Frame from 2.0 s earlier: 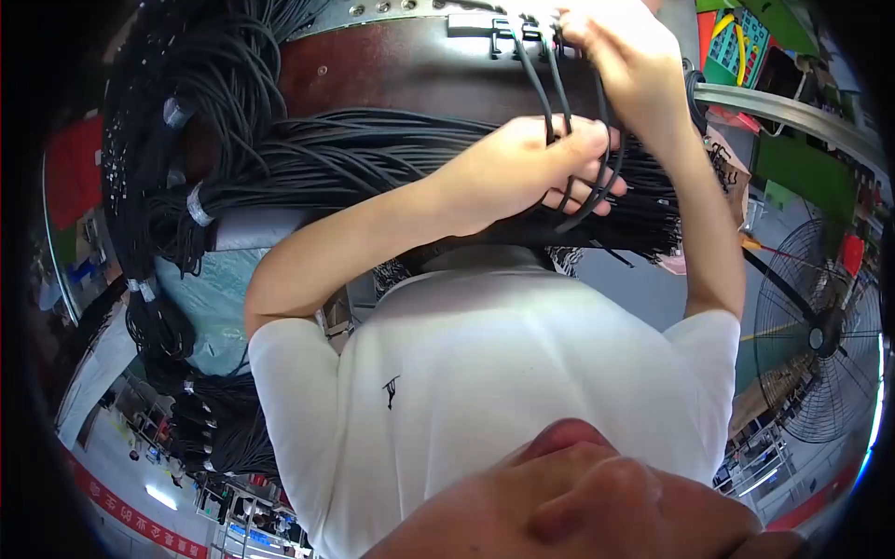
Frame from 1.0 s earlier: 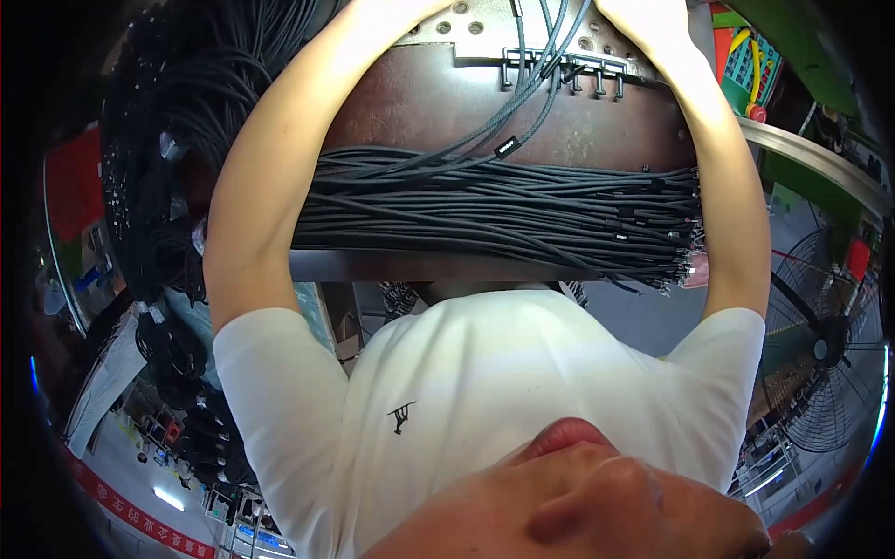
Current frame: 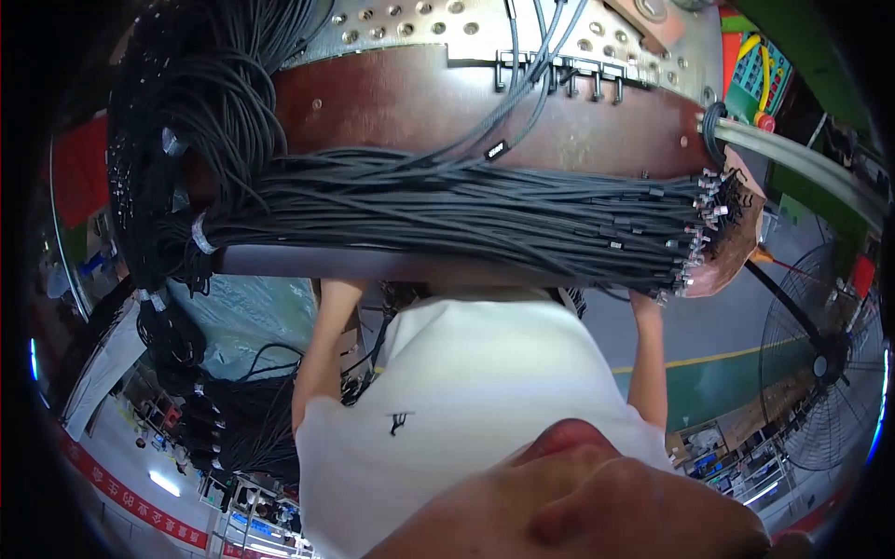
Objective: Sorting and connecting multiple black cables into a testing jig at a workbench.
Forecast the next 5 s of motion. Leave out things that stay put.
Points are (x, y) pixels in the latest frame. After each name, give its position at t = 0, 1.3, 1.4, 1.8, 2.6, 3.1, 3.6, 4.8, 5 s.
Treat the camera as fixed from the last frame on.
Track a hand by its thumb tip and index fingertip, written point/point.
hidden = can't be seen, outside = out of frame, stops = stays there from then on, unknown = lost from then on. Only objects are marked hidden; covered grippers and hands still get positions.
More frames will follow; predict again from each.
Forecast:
metal jig bar: (543, 60) (543, 60) (543, 60) (543, 60) (543, 60) (543, 60) (603, 89) (536, 159) (542, 154)
bunch of four black cables: hidden hidden hidden hidden hidden (676, 247) (521, 185) (526, 211) (501, 213)
black plastic molding runner: (559, 74) (544, 83) (568, 95) (673, 154) hidden hidden hidden hidden hidden
left hand: (368, 258)/(366, 248) (569, 295)/(618, 221) (501, 242)/(514, 159) (446, 157)/(443, 136) (638, 212)/(634, 185) (684, 270)/(670, 275) (520, 209)/(551, 222) (522, 199)/(554, 229) (499, 208)/(535, 210)
right hand: (626, 269)/(637, 249) (570, 83)/(581, 36) (575, 89)/(594, 41) (674, 137)/(702, 138) (605, 252)/(615, 253) (712, 287)/(698, 251) (603, 106)/(616, 78) (575, 166)/(559, 156) (593, 155)/(585, 143)

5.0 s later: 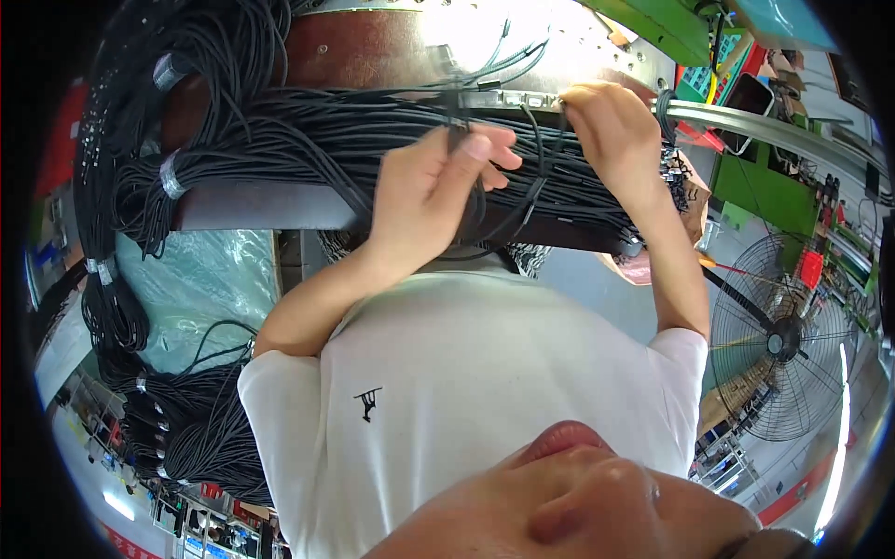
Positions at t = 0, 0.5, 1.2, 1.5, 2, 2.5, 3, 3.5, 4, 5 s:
metal jig bar: (531, 101) (532, 104) (542, 101) (560, 103) (559, 107) (559, 107) (559, 107) hidden hidden hidden
metal jig bar: hidden hidden hidden hidden hidden hidden (505, 24) (524, 41) stops
bunch of four black cables: (501, 64) (501, 64) (501, 64) (501, 64) (501, 64) (553, 47) (88, 105) hidden hidden hidden
bunch of four black cables: (478, 168) (538, 162) (545, 157) (569, 158) (559, 171) (559, 171) (559, 171) (547, 121) (523, 57) (514, 60)
black plastic molding runner: hidden hidden hidden hidden hidden hidden (512, 40) (520, 58) stops
left hand: (495, 140)/(521, 153) (552, 153)/(572, 202) (565, 153)/(564, 207) (576, 201)/(550, 198) outside outside/(589, 36) unknown
right hand: (565, 120)/(561, 107) (562, 103)/(561, 85) (596, 117)/(587, 97) (609, 124)/(612, 113) (596, 86)/(596, 69) outside (560, 44)/(568, 14) outside outside outside

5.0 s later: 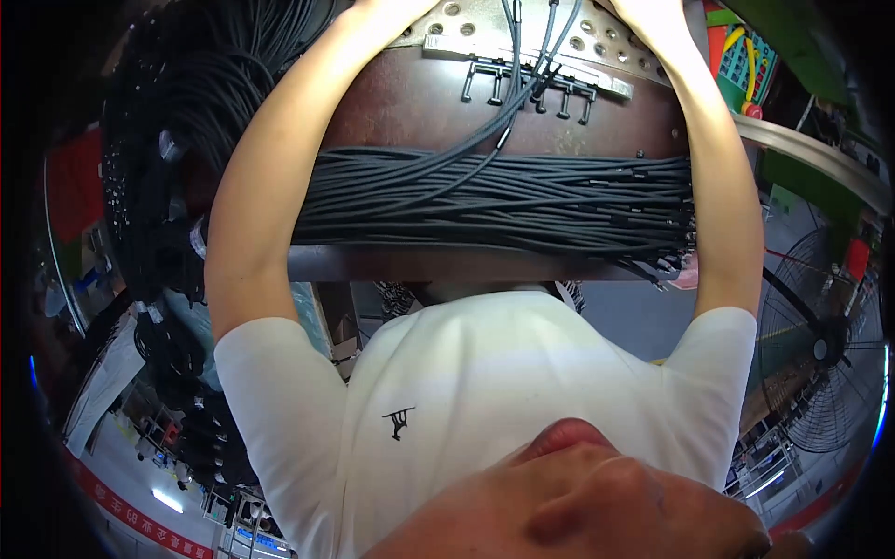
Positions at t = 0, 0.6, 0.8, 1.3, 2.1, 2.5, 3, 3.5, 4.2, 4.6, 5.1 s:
metal jig bar: (531, 63) (531, 63) (531, 63) (531, 63) (531, 63) (531, 63) (529, 88) (576, 148) (542, 145) (544, 143) (559, 158)
bunch of four black cables: (529, 81) (517, 105) stops
bunch of four black cables: hidden hidden hidden hidden hidden (648, 245) (592, 213) (554, 211) (479, 173) (493, 174) (513, 210)
black plastic molding runner: (531, 85) (531, 85) (531, 85) (531, 85) (626, 126) hidden hidden hidden hidden hidden hidden
left hand: outside (369, 247)/(363, 230) (371, 239)/(367, 224) (368, 238)/(363, 226) (483, 184)/(479, 166) (673, 254)/(636, 249) (593, 232)/(615, 235) (556, 203)/(578, 230) (473, 172)/(512, 176) (491, 178)/(532, 188) (549, 211)/(550, 222)
right hand: outside (620, 259)/(626, 238) (620, 254)/(627, 233) (624, 247)/(628, 229) (667, 137)/(673, 118) (643, 118)/(648, 85) (584, 90)/(576, 71) (582, 207)/(580, 192) (554, 151)/(533, 142) (568, 156)/(546, 144) (577, 215)/(570, 199)

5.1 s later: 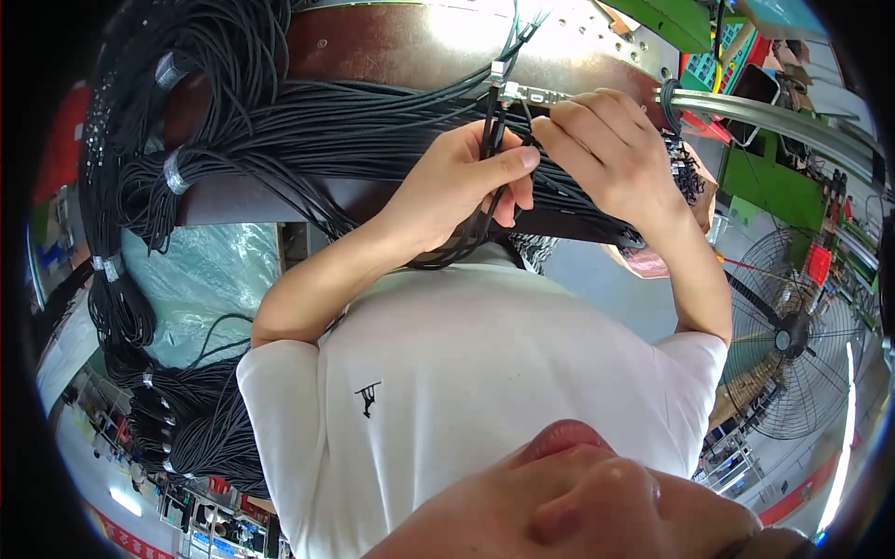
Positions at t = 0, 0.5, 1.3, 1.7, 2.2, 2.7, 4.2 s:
bunch of four black cables: (495, 147) (466, 156) (538, 151) (533, 144) (534, 143) (537, 146) (568, 162)
left hand: (530, 147)/(528, 162) (463, 128)/(476, 118) (519, 134)/(544, 156) (510, 110)/(534, 138) (515, 118)/(546, 142) (531, 121)/(558, 151) (569, 208)/(557, 236)
right hand: (556, 155)/(551, 135) (601, 99)/(602, 91) (594, 117)/(592, 94) (583, 123)/(575, 104) (590, 135)/(577, 108) (585, 139)/(578, 110) (608, 117)/(602, 100)

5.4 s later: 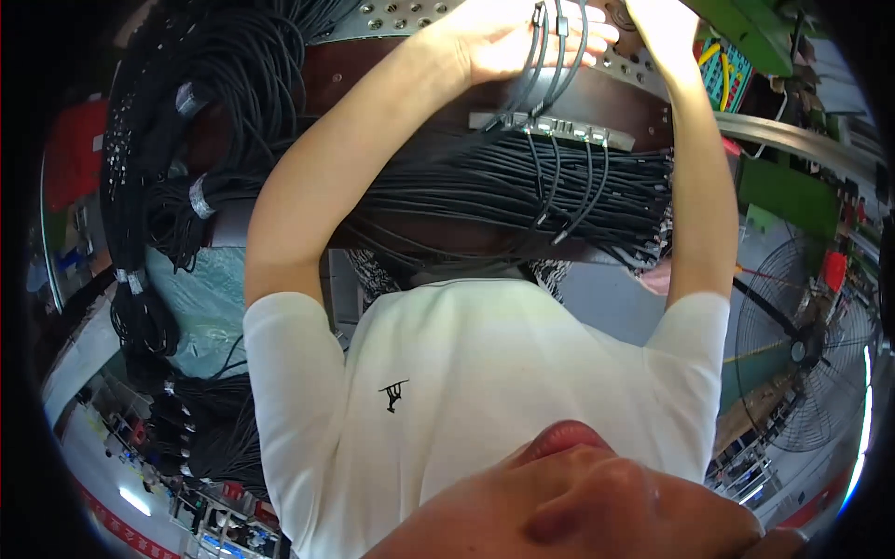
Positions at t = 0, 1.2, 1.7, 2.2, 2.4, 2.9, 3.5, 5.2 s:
bunch of four black cables: (568, 184) (523, 97) (517, 76) (505, 80) (510, 81) (454, 98) stops
left hand: outside/(594, 7) (551, 40)/(568, 78) outside outside outside (380, 125)/(413, 84) (361, 228)/(354, 211) (643, 224)/(621, 202)
right hand: outside outside outside outside outside (702, 169)/(723, 148) (597, 251)/(599, 236) (710, 218)/(719, 202)

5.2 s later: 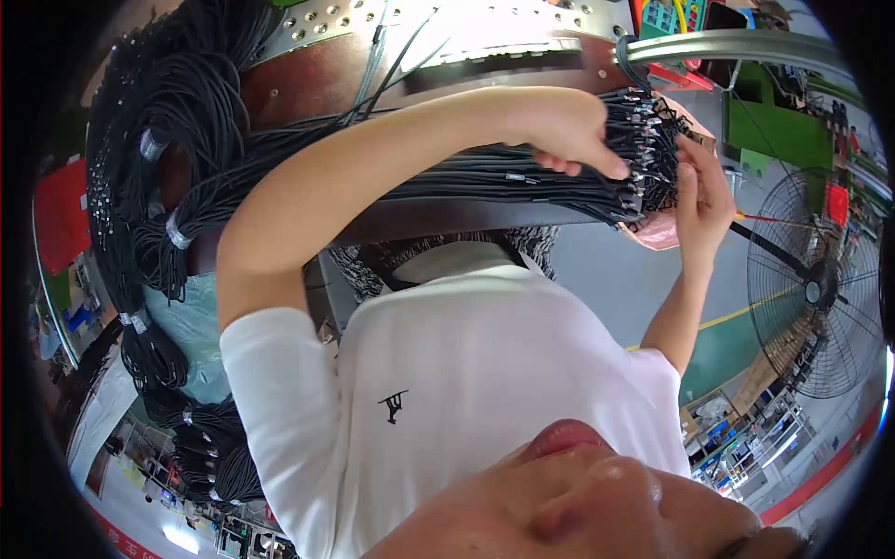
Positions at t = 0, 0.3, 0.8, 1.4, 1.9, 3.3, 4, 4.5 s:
metal jig bar: (503, 50) (502, 51) (476, 86) (475, 90) (478, 89) (456, 91) (474, 92) (476, 88)
bunch of four black cables: (594, 168) (555, 139) (460, 128) (437, 147) (435, 140) (479, 143) (501, 140) (523, 152)
left hand: (609, 172)/(584, 155) (560, 159)/(573, 184) (473, 140)/(495, 149) (432, 137)/(472, 151) (426, 136)/(464, 148) (474, 135)/(513, 161) (528, 166)/(544, 188) outside
right hand: (687, 157)/(694, 138) (582, 60)/(583, 40) (503, 83)/(505, 70) (480, 97)/(467, 85) (466, 97)/(458, 86) (514, 87)/(500, 75) (538, 94)/(530, 85) (546, 91)/(537, 83)

